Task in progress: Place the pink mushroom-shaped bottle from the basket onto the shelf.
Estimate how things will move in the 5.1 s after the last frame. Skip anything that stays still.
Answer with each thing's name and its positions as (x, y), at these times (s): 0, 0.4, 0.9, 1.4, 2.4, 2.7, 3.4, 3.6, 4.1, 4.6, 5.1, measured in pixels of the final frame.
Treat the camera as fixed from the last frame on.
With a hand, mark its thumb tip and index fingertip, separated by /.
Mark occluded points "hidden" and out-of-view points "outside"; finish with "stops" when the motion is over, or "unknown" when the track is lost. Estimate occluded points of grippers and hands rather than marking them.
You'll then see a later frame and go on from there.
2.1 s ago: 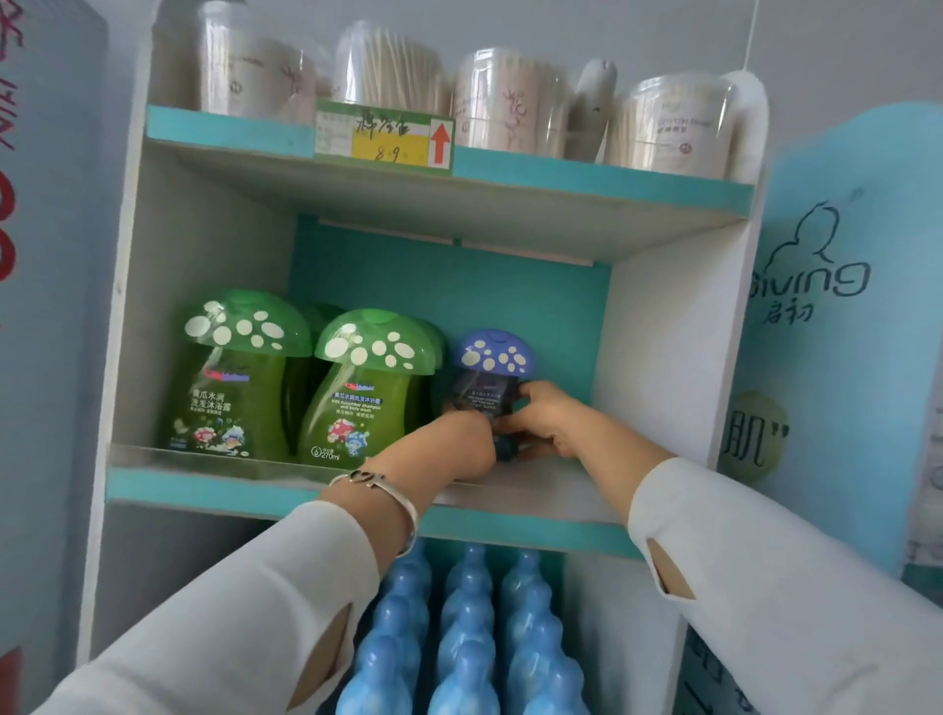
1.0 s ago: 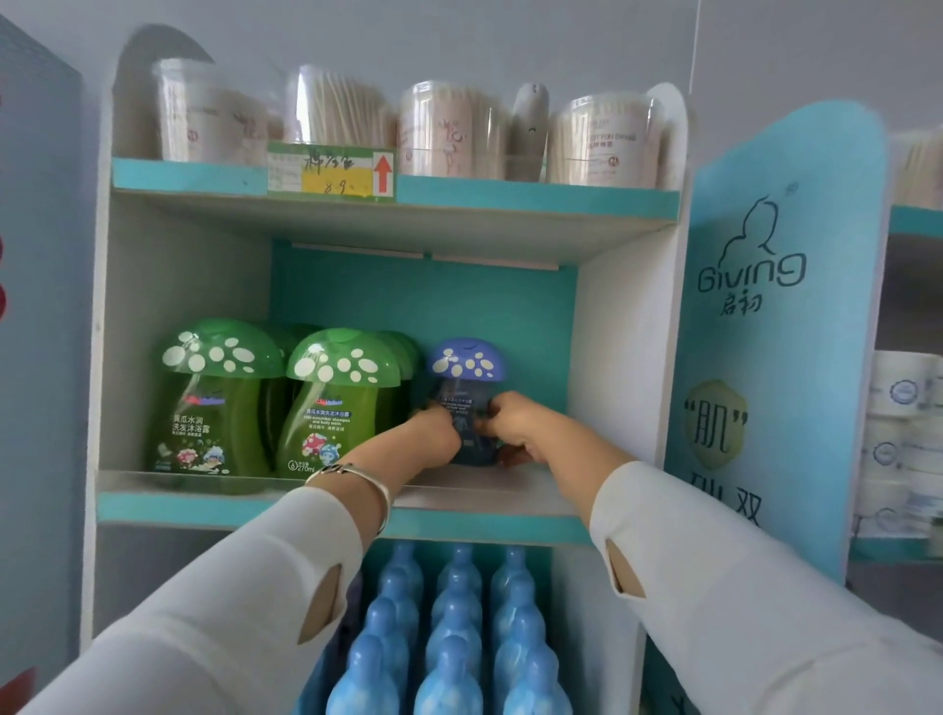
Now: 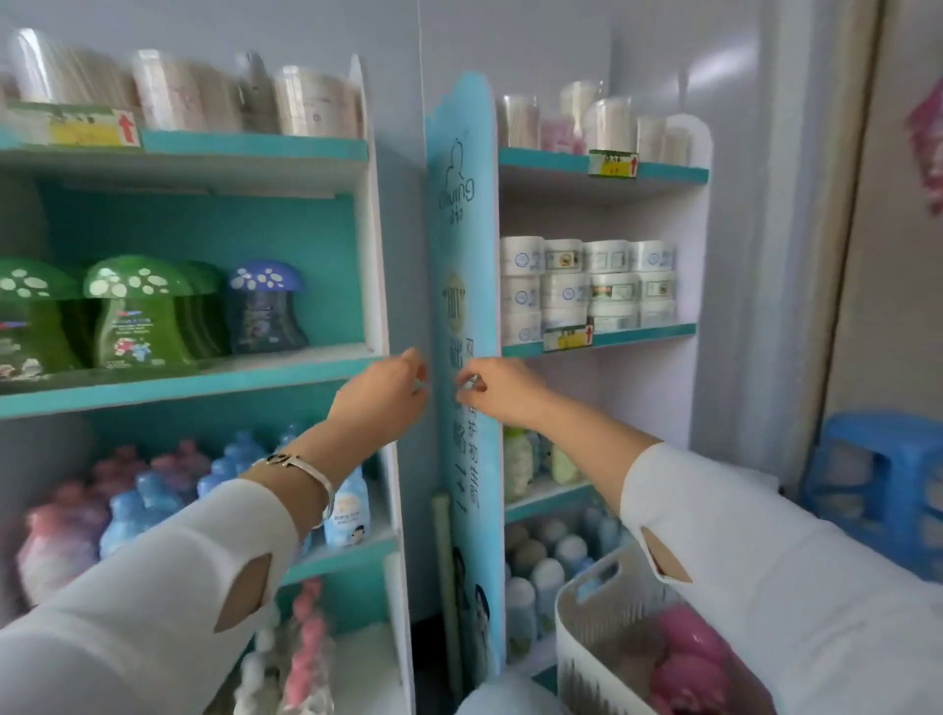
pink mushroom-shaped bottle: hidden (689, 701) (689, 701) (689, 701) (619, 549) (529, 481) (269, 260) (255, 292) (261, 306) (252, 305) (250, 305)
left hand: (418, 384)/(420, 370) (596, 534)/(594, 518) (666, 629)/(662, 627) (657, 664)/(656, 645) (629, 567)/(621, 548) (534, 498)/(521, 476) (251, 279)/(252, 268) (220, 333)/(240, 317) (237, 334)/(240, 330) (243, 332)/(241, 324) (361, 343)/(365, 327)
right hand: (455, 393)/(454, 382) (623, 530)/(620, 521) (705, 673)/(681, 656) (698, 690)/(678, 651) (615, 503)/(619, 495) (558, 437)/(539, 452) (263, 294)/(290, 272) (251, 325)/(270, 298) (242, 333)/(270, 323) (250, 320)/(268, 324) (375, 329)/(365, 328)

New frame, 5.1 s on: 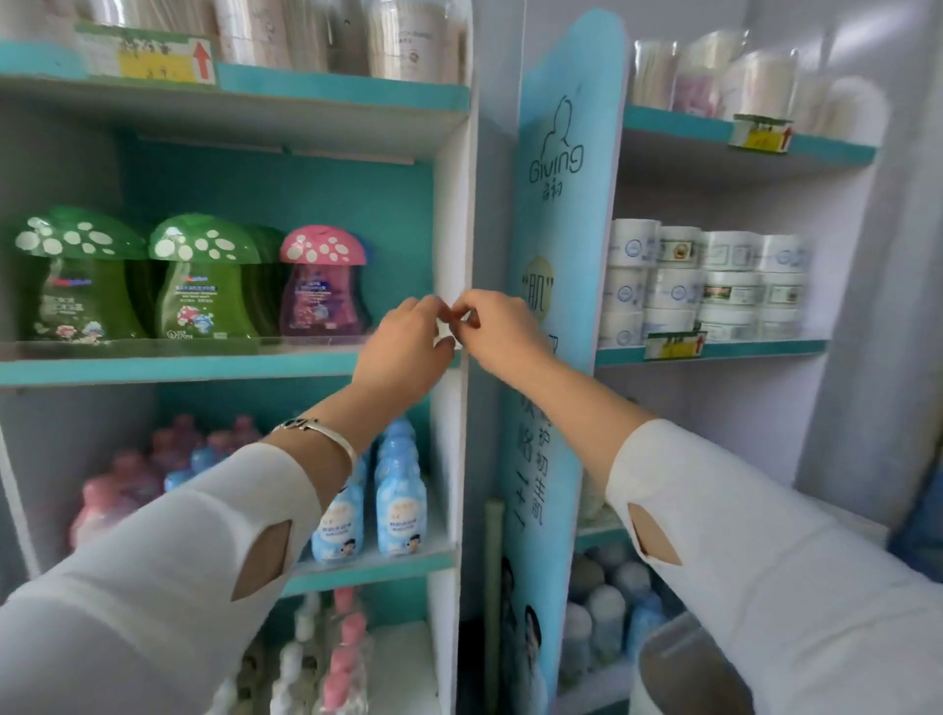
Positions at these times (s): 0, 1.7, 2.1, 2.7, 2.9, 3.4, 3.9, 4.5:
pink mushroom-shaped bottle: hidden hidden outside (765, 627) (730, 561) (562, 414) (395, 303) (316, 257)

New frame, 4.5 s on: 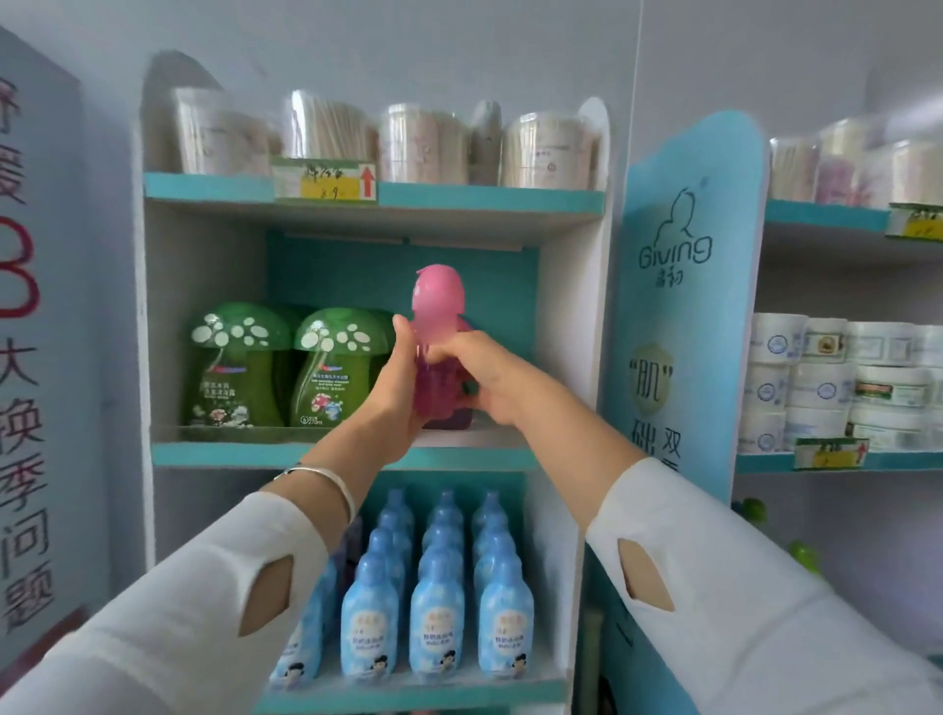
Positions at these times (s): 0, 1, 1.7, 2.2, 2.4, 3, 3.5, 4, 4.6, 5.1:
pink mushroom-shaped bottle: (438, 346) (436, 371) stops
pink mushroom-shaped bottle: outside outside outside outside outside outside outside outside (832, 648) (602, 459)
left hand: (410, 309)/(476, 337) (405, 392)/(401, 369) (553, 440)/(556, 418) outside/(870, 697) outside outside outside outside (886, 676)/(828, 639) (583, 445)/(567, 428)
right hand: (425, 360)/(418, 355) (426, 395)/(431, 386) (575, 418)/(559, 420) outside/(863, 701) outside outside outside outside (859, 644)/(825, 640) (579, 476)/(591, 439)

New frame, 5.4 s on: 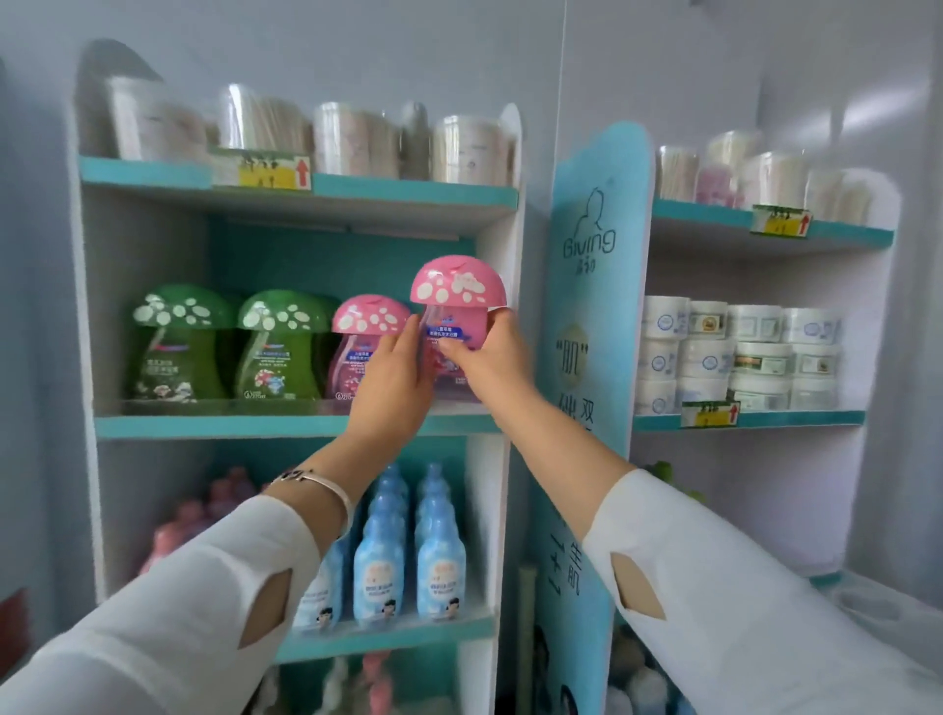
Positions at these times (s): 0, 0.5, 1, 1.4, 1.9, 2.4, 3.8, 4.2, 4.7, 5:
pink mushroom-shaped bottle: (455, 324) (449, 346) stops
left hand: (425, 354)/(416, 309) (432, 374)/(437, 361) (426, 379)/(429, 380) (429, 373)/(435, 377) (393, 362)/(408, 355) (396, 366)/(408, 357) outside outside outside outside
right hand: (435, 338)/(473, 318) (427, 356)/(459, 340) (444, 358)/(449, 355) (447, 368)/(453, 359) (419, 386)/(418, 367) (409, 397)/(414, 396) outside outside outside outside

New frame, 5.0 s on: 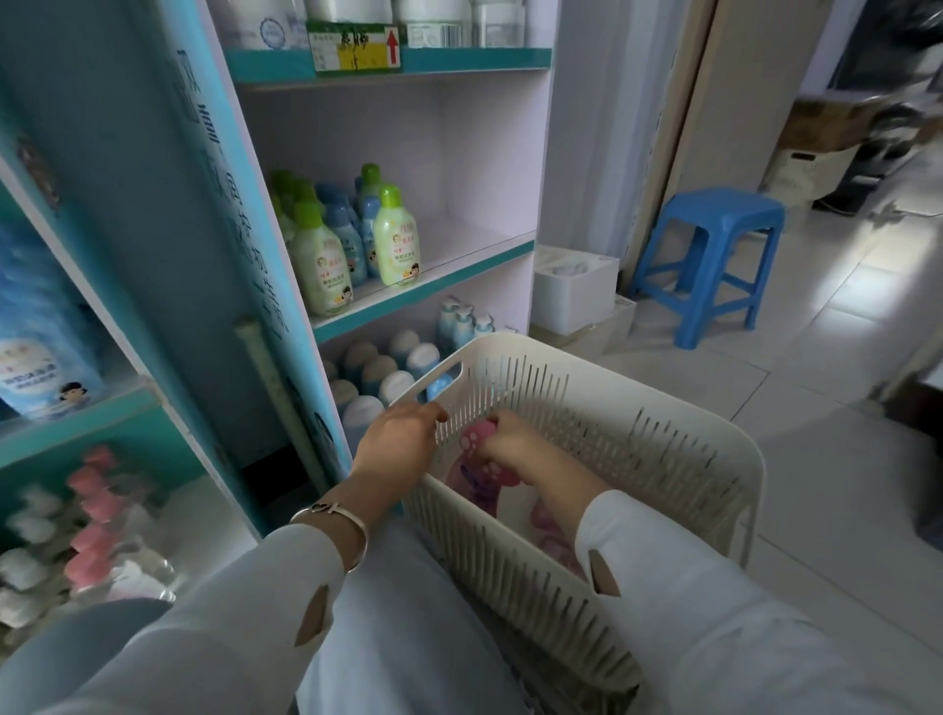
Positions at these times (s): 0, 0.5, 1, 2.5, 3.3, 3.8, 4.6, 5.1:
pink mushroom-shaped bottle: (485, 464) (447, 356) (71, 209) outside outside outside outside outside
left hand: (429, 420)/(445, 402) (433, 383)/(415, 326) (123, 274)/(51, 219) outside outside outside outside (356, 270)/(351, 258)
right hand: (470, 451)/(478, 424) (447, 302)/(480, 280) (26, 96)/(118, 102) outside outside outside outside (398, 275)/(394, 278)

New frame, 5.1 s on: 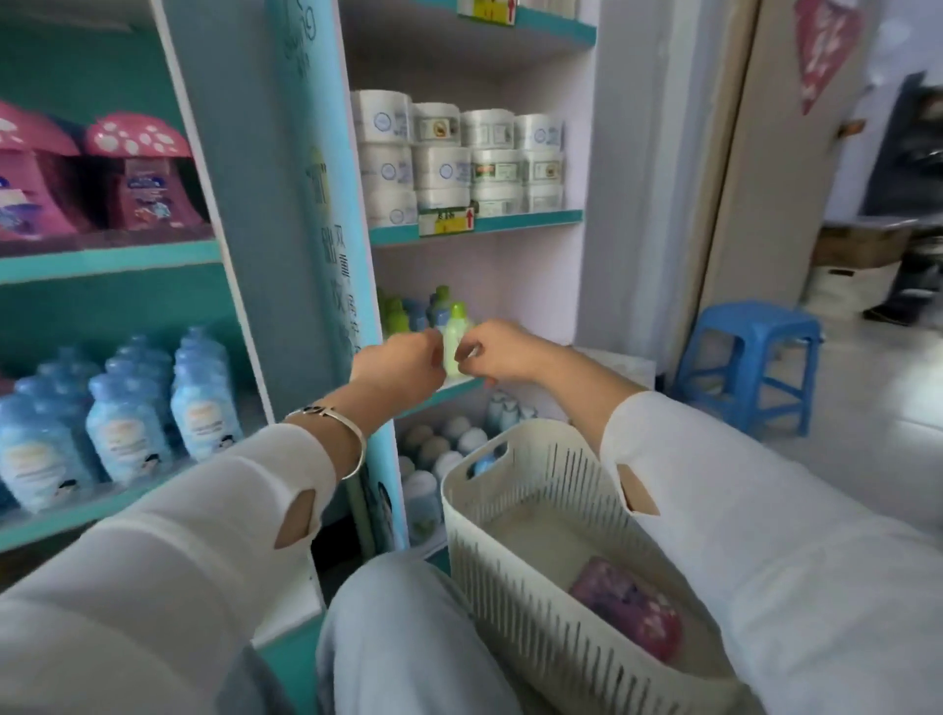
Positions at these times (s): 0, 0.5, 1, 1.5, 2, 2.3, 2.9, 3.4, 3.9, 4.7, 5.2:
pink mushroom-shaped bottle: (626, 606) (626, 606) (617, 601) (607, 594) (540, 518) (537, 474) (470, 365) (270, 272) (9, 125) outside (64, 139)
left hand: (438, 361)/(434, 354) (545, 501)/(543, 487) (565, 534)/(563, 516) (563, 539)/(562, 528) (538, 502)/(533, 493) (538, 474)/(532, 455) (458, 386)/(443, 357) (256, 289)/(278, 291) (117, 205)/(67, 158) (72, 182)/(67, 144) (117, 215)/(107, 198)
right hand: (465, 366)/(462, 368) (558, 516)/(550, 518) (596, 592)/(596, 584) (602, 610)/(581, 539) (561, 537)/(535, 479) (544, 493)/(537, 434) (486, 364)/(497, 371) (309, 290)/(312, 288) (89, 176)/(97, 180) (52, 112)/(54, 116) (83, 170)/(132, 168)

